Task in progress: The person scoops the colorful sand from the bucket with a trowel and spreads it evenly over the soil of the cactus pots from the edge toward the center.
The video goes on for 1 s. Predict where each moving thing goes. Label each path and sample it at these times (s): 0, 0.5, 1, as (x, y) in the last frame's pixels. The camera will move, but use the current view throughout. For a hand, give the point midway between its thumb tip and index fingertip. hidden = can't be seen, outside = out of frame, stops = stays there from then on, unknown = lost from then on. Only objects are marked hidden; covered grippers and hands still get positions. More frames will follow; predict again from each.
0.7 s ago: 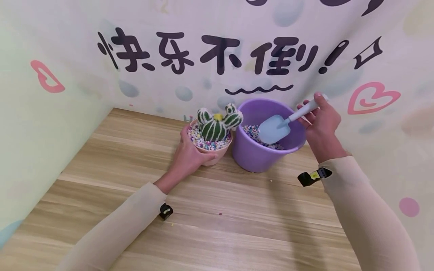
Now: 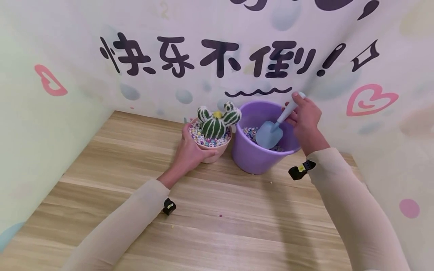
right hand: (294, 93) (287, 93) (283, 102)

